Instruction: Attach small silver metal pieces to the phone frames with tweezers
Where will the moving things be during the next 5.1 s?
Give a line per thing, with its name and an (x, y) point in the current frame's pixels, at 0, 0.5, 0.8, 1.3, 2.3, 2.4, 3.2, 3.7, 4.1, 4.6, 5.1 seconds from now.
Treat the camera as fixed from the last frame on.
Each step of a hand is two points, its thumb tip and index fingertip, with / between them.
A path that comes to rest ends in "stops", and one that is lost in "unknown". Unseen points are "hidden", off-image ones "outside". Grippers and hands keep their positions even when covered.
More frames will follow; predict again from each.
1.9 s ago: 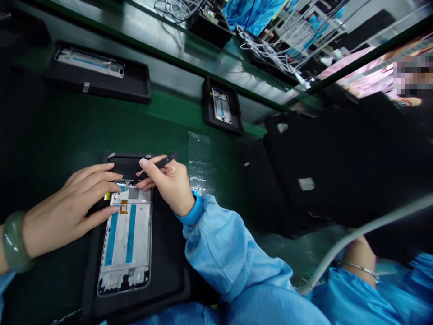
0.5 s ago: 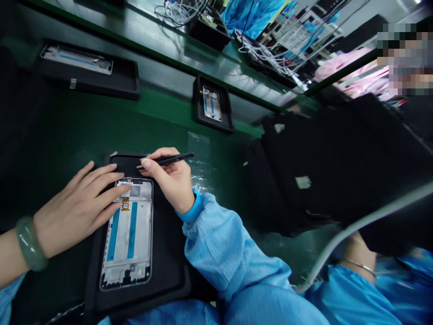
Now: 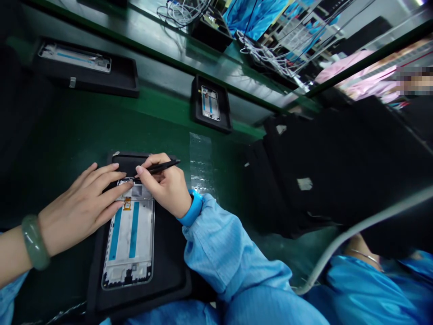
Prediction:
black tweezers: (157, 168) (153, 172) (155, 170) (152, 170) (159, 167) (157, 168) (153, 172) (151, 173) (182, 150) (223, 129) hidden
black tray with phone frame: (140, 234) (140, 234) (140, 234) (140, 234) (140, 234) (140, 234) (140, 234) (140, 234) (140, 234) (171, 148) (148, 73)
black tray with phone frame: (87, 68) (87, 68) (87, 68) (87, 68) (87, 68) (87, 68) (87, 68) (87, 68) (87, 68) (68, 48) (49, 35)
left hand: (120, 203)/(133, 184) (119, 203)/(132, 184) (120, 202)/(133, 184) (120, 203)/(133, 184) (121, 204)/(131, 184) (121, 204)/(130, 184) (121, 204)/(131, 183) (121, 203)/(130, 184) (123, 176)/(122, 155) (90, 72)/(76, 63) (110, 76)/(98, 63)
right hand: (138, 168)/(142, 169) (135, 170)/(139, 172) (135, 170)/(138, 172) (131, 171)/(136, 170) (139, 165)/(144, 169) (139, 165)/(144, 169) (133, 173)/(136, 173) (131, 176)/(135, 174) (169, 149)/(166, 149) (217, 133)/(217, 135) (184, 92)/(193, 100)

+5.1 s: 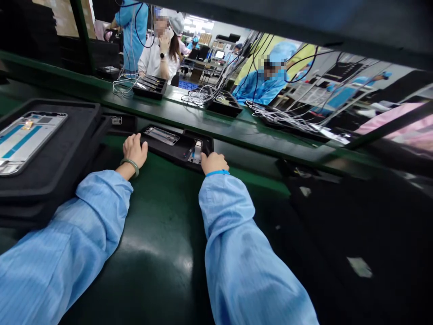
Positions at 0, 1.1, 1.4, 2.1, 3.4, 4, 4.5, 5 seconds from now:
black tweezers: hidden (264, 191) (236, 272) (247, 261) (239, 255) (236, 251) (190, 224) (175, 221)
black tray with phone frame: (173, 144) (172, 151) (175, 162) stops
black tray with phone frame: (200, 147) (232, 174) (185, 238) (156, 289) stops
small silver metal piece: hidden hidden hidden (217, 263) (217, 263) (197, 249) (165, 230) (154, 228)
left hand: (147, 144)/(141, 137) (175, 159)/(171, 152) unknown
right hand: (201, 154)/(209, 159) (255, 194)/(259, 200) (227, 264)/(231, 275) (232, 250)/(234, 253) (225, 246)/(226, 249) (222, 242)/(220, 240) (179, 218)/(180, 218) (162, 217)/(165, 219)

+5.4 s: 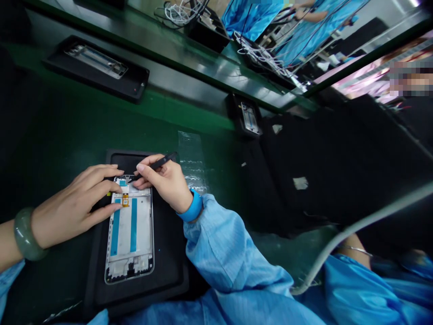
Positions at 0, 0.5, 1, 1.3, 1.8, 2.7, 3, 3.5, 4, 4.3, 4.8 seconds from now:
black tweezers: (152, 167) (153, 167) (152, 176) (167, 162) (158, 160) (148, 172) (153, 165) (145, 170) (154, 164) (151, 166) (153, 162)
left hand: (117, 207)/(123, 193) (117, 207)/(123, 190) (116, 202)/(128, 185) (118, 201)/(129, 185) stops
right hand: (135, 165)/(140, 167) (134, 167)/(139, 168) (132, 179)/(132, 177) (142, 162)/(146, 158) (137, 160)/(141, 155) (134, 170)/(131, 170) (134, 166)/(136, 163) (129, 169)/(129, 170) (135, 165)/(136, 166) stops

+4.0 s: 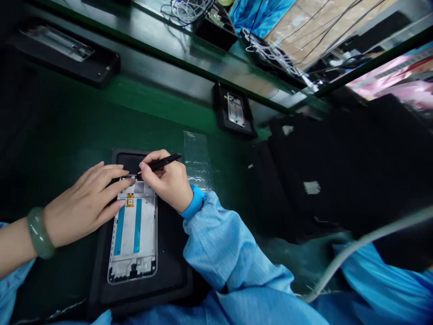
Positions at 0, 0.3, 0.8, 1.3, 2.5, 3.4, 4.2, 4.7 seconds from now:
black tweezers: (159, 164) (156, 166) (159, 162) (159, 155) (214, 207) (191, 173) (189, 185) (265, 179)
black tray with phone frame: (141, 229) (141, 229) (141, 229) (143, 233) (149, 70) stops
clear sheet of silver metal pieces: (198, 172) (198, 172) (198, 172) (198, 172) (202, 220) (175, 197) (166, 209) (182, 218)
left hand: (122, 201)/(133, 181) (122, 200)/(133, 180) (124, 201)/(134, 181) (123, 199)/(134, 181) (203, 226)/(202, 192) (173, 180)/(174, 175) (168, 181)/(166, 190) (183, 210)/(187, 181)
right hand: (140, 165)/(141, 165) (140, 166)/(140, 165) (138, 165)/(138, 164) (161, 155)/(159, 149) (207, 211)/(205, 197) (177, 177)/(175, 179) (175, 183)/(173, 189) (278, 165)/(243, 171)

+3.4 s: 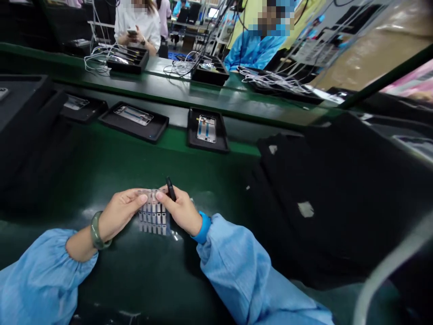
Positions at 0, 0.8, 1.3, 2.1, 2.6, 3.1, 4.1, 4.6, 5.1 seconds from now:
black tweezers: (171, 191) (169, 202) (241, 198) (191, 205) (192, 204) (216, 198) (238, 196) (145, 217) (132, 222)
black tray with phone frame: (207, 131) (207, 131) (207, 131) (207, 131) (207, 131) (207, 131) (155, 155) (116, 253) (119, 255)
clear sheet of silver metal pieces: (154, 212) (144, 224) (158, 234) (173, 188) stops
small silver metal piece: hidden hidden hidden (172, 216) (172, 216) (196, 201) (209, 183) (114, 238) (109, 235)
left hand: (151, 197)/(158, 194) (147, 197)/(151, 207) (160, 225)/(167, 199) (160, 231)/(168, 204) (160, 231)/(168, 204) (180, 234)/(185, 205) (134, 171)/(136, 167) (81, 300)/(95, 275) (105, 239)/(107, 248)
right hand: (156, 194)/(158, 197) (155, 200)/(157, 207) (248, 183)/(223, 190) (177, 204)/(183, 205) (176, 201)/(182, 204) (207, 188)/(208, 191) (232, 190)/(233, 183) (133, 215)/(141, 213) (111, 229)/(120, 223)

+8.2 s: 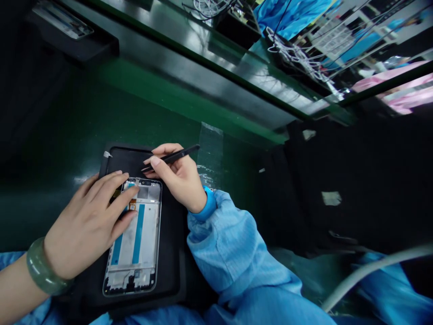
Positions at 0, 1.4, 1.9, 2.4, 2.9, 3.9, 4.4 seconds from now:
black tweezers: (170, 159) (162, 173) (159, 180) (157, 189) (162, 175) (166, 170) (165, 178)
right hand: (151, 158)/(156, 152) (143, 174)/(142, 169) (141, 178)/(139, 174) (143, 181)/(137, 181) (144, 174)/(143, 173) (145, 173)/(146, 170) (144, 179)/(143, 174)

